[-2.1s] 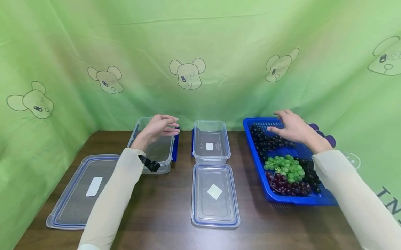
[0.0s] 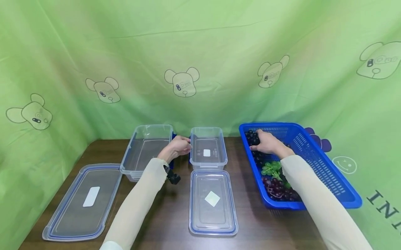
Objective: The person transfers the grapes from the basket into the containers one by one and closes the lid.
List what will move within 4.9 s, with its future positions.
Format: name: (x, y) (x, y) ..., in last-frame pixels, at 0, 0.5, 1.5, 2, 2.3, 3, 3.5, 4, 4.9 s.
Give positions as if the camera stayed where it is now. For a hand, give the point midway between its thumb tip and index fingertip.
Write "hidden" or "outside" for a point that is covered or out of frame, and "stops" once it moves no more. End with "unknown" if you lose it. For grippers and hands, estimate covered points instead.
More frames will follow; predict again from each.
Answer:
black grape bunch: (254, 144) (254, 144) (257, 143) (259, 137) (260, 134) (255, 118) (239, 117) (219, 124) (201, 144)
right hand: (264, 138) (264, 138) (267, 139) (270, 131) (273, 126) (271, 109) (254, 108) (233, 115) (211, 141)

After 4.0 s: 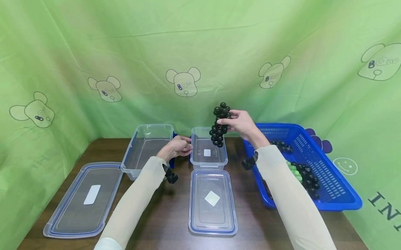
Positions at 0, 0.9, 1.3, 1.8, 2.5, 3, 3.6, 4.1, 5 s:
black grape bunch: (219, 124) (202, 144) stops
green grape bunch: (294, 172) (294, 172) (294, 172) (294, 172) (294, 172) (294, 172) (294, 172) (294, 172) (277, 175)
right hand: (234, 115) (212, 141) (210, 143) (210, 145) (213, 137) (230, 125) (274, 141) (288, 158) (290, 170)

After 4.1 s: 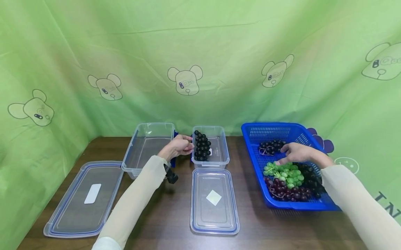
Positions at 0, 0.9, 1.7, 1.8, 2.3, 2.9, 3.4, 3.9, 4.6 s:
green grape bunch: (286, 174) (285, 176) (281, 166) (279, 163) (276, 147) (272, 135) (259, 126) (237, 127) (217, 146)
right hand: (289, 157) (292, 170) (285, 155) (285, 152) (291, 137) (289, 124) (277, 116) (250, 120) (229, 136)

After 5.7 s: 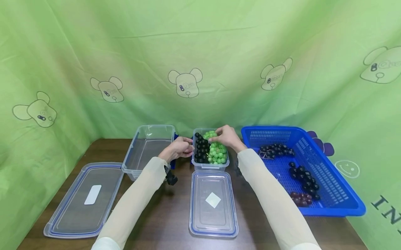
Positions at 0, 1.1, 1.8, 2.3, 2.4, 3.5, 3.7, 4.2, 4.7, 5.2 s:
dark purple grape bunch: (276, 151) (276, 151) (276, 151) (276, 151) (276, 151) (276, 151) (276, 151) (269, 147) stops
left hand: (204, 145) (204, 145) (195, 135) (164, 127) (157, 126) (140, 139) (142, 140) (144, 143) stops
right hand: (222, 136) (223, 137) (239, 127) (268, 128) (273, 131) (278, 150) (279, 152) (283, 154) stops

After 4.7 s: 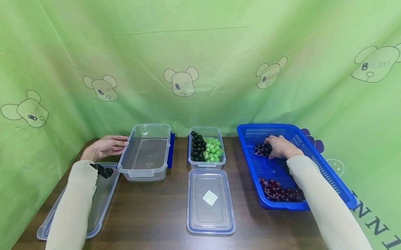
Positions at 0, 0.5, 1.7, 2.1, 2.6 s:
dark purple grape bunch: (264, 150) (264, 151) (264, 138) (252, 125) (223, 116)
right hand: (277, 150) (278, 151) (275, 134) (265, 121) (236, 112)

